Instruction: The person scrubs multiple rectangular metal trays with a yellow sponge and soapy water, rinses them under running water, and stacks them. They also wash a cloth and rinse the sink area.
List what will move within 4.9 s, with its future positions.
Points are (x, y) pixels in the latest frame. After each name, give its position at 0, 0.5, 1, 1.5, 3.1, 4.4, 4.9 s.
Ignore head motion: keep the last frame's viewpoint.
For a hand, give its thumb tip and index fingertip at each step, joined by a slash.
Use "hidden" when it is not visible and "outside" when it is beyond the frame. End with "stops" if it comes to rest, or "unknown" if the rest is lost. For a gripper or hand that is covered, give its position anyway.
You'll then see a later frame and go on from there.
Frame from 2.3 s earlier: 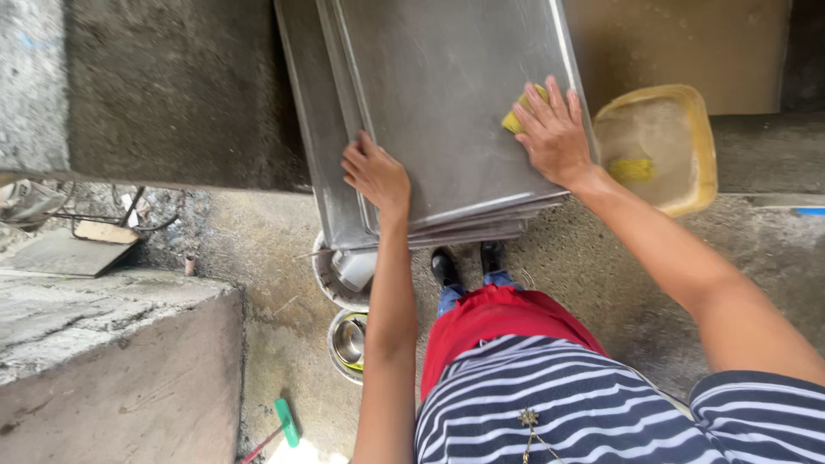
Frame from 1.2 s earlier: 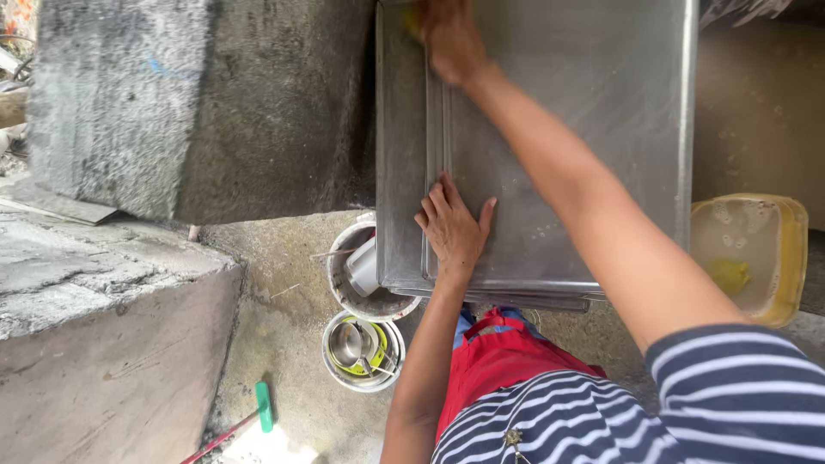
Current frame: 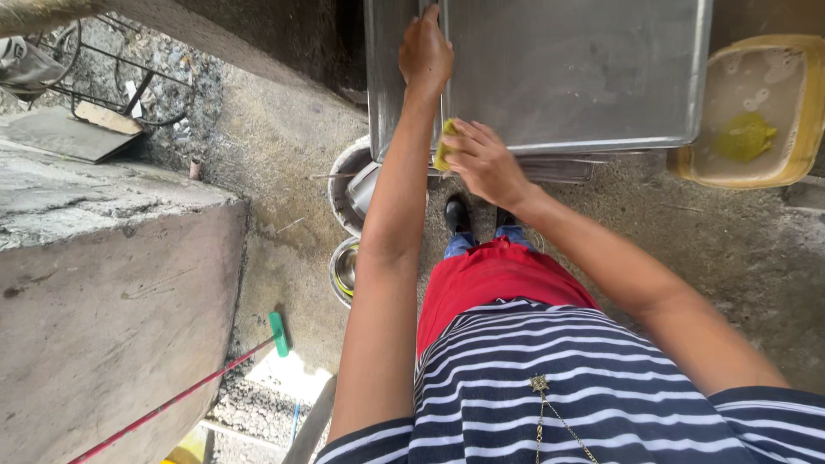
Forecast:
yellow sponge with green scouring side: (446, 144) (644, 97) (687, 54) (486, 63) outside outside (698, 8)
rectangular metal tray: (571, 58) (571, 58) (571, 58) outside outside outside outside
rectangular metal tray: (384, 71) (384, 71) (384, 71) (384, 71) (384, 71) (384, 71) (390, 2)
left hand: (443, 45)/(431, 9) (435, 44)/(425, 6) (477, 50)/(457, 14) outside (475, 60)/(447, 40) (684, 55)/outside (396, 66)/(377, 63)
right hand: (461, 158)/(459, 155) (634, 95)/(627, 88) (688, 65)/(705, 26) (546, 67)/(539, 15) outside outside (658, 17)/outside

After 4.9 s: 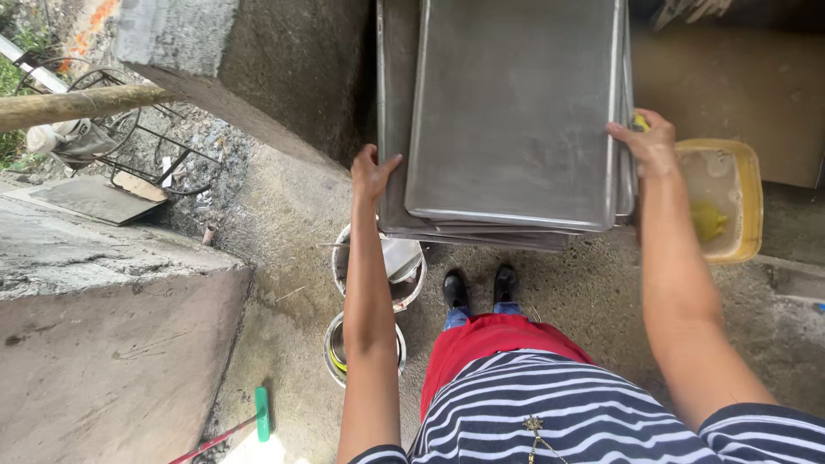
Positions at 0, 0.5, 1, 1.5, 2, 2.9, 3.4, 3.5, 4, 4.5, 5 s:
yellow sponge with green scouring side: (641, 122) (680, 141) (729, 165) (681, 182) stops
thin yellow scrubbing sponge: (708, 220) (708, 220) (708, 220) (708, 220) (648, 163) (540, 58) (518, 4) (456, 15) (475, 31) (552, 105) (481, 175)
rectangular metal tray: (396, 110) (361, 124) (414, 112) (537, 123) (534, 119) (550, 115) stops
left hand: (399, 156)/(383, 152) (302, 136)/(300, 130) (320, 106)/(294, 122) (452, 133)/(456, 119) (439, 136)/(427, 128) (458, 128)/(435, 114) (485, 129)/(447, 109) (485, 132)/(447, 113) (480, 123)/(443, 109) (458, 123)/(450, 101) (460, 121)/(454, 97)
right hand: (610, 127)/(632, 109) (618, 128)/(620, 108) (747, 156)/(743, 137) (690, 204)/(716, 171) (687, 232)/(691, 207) (526, 66)/(554, 28) outside (463, 13)/outside (477, 48)/(468, 29) (539, 110)/(537, 100) (473, 188)/(469, 183)

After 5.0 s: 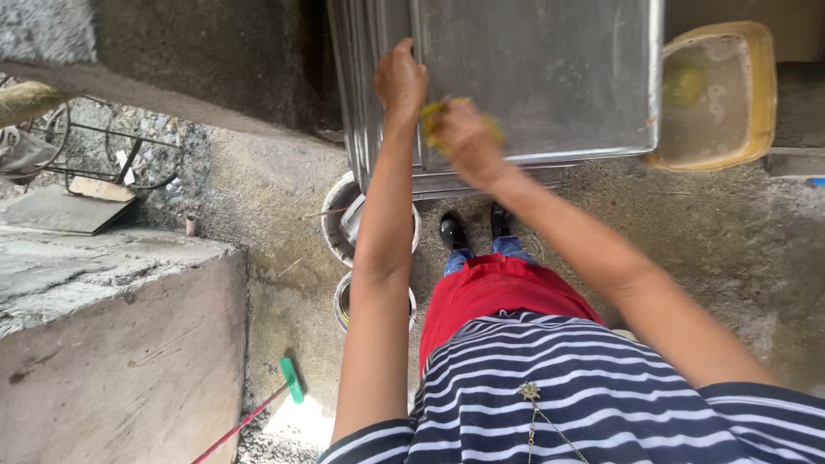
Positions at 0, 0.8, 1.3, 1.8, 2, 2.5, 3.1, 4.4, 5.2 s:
thin yellow scrubbing sponge: (454, 122) (539, 81) (598, 52) (624, 116) (709, 83) (467, 45) (445, 52) hidden outside
rectangular metal tray: (538, 64) (538, 64) (538, 64) (538, 64) (537, 65) (442, 58) (503, 22) (503, 22) (603, 25)
left hand: (421, 61)/(408, 33) (415, 78)/(398, 46) (428, 81)/(412, 52) (444, 93)/(415, 62) (504, 111)/(461, 69) (378, 100)/(381, 33) (401, 109)/(380, 87) (419, 129)/(391, 111) (574, 163)/(574, 43)

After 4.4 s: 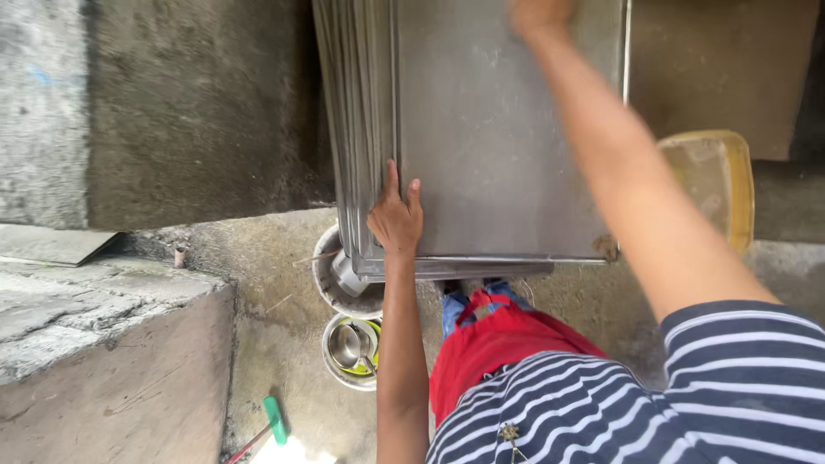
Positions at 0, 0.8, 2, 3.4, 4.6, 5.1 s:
yellow sponge with green scouring side: (654, 123) (654, 123) hidden outside hidden hidden
thin yellow scrubbing sponge: hidden (617, 93) (675, 159) outside hidden hidden
rectangular metal tray: (511, 116) (588, 146) (490, 80) stops
yellow plastic tub: (699, 193) (699, 193) (699, 193) outside outside outside
left hand: (413, 176)/(385, 159) (556, 257)/(549, 152) (509, 131)/(489, 98) (803, 178)/(796, 138) (628, 98)/(625, 83) (621, 104)/(616, 92)
right hand: outside/(499, 4) (558, 149)/(621, 29) (636, 154)/(648, 130) outside (585, 88)/(580, 89) unknown

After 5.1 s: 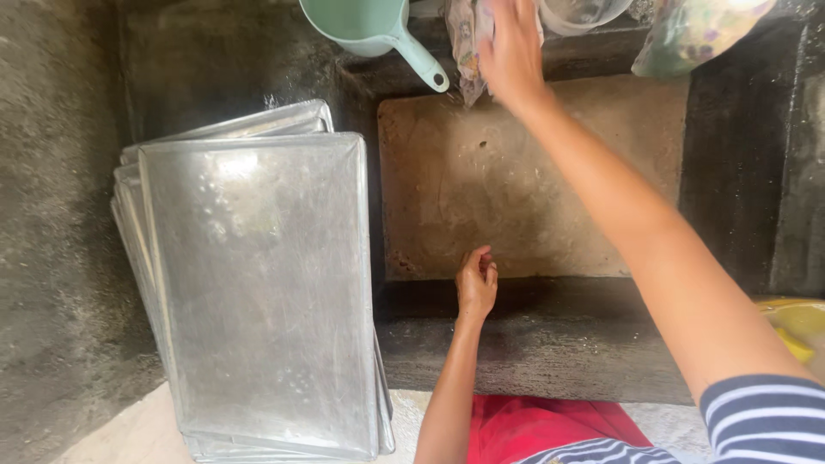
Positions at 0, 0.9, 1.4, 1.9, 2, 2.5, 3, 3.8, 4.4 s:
pale patterned cloth: (499, 118) (524, 194) (552, 158) (555, 154) (561, 151) (550, 112) (526, 132) (542, 127) (532, 133)
left hand: (491, 265)/(488, 248) (535, 192)/(520, 175) (558, 161)/(542, 149) (561, 125)/(558, 112) (568, 121)/(562, 108) (525, 90)/(544, 88) (471, 95)/(516, 88) (530, 81)/(520, 67) (547, 91)/(545, 51)

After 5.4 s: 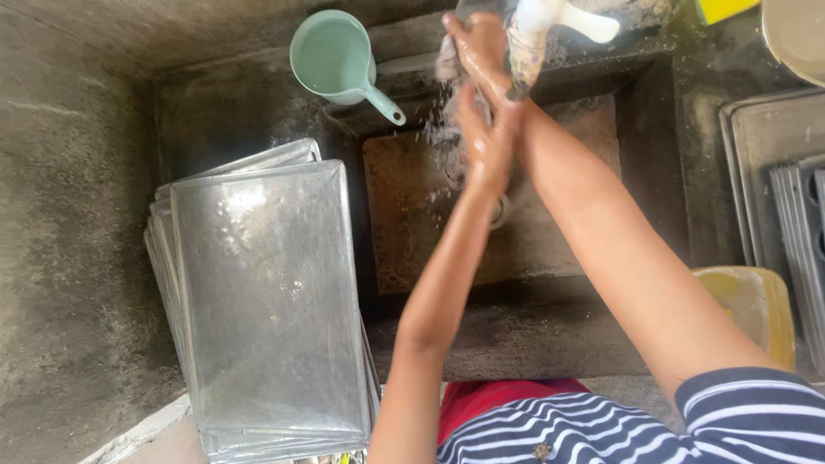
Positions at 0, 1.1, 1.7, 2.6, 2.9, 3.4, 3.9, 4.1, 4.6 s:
pale patterned cloth: (451, 84) (496, 123) (507, 118) (473, 105) (465, 118) (475, 114) (490, 115) (487, 109) (490, 105)
left hand: (518, 102)/(473, 87) (532, 78)/(532, 85) (482, 91)/(478, 94) (462, 60)/(470, 52) (458, 83)/(474, 92) (462, 90)/(470, 81) (499, 96)/(469, 72) (492, 89)/(492, 75) (491, 77)/(492, 77)
right hand: (448, 20)/(462, 39) (485, 126)/(480, 106) (536, 91)/(535, 48) (481, 139)/(481, 134) (456, 105)/(467, 115) (504, 135)/(507, 114) (496, 68)/(504, 61) (496, 102)/(493, 60) (505, 79)/(542, 62)

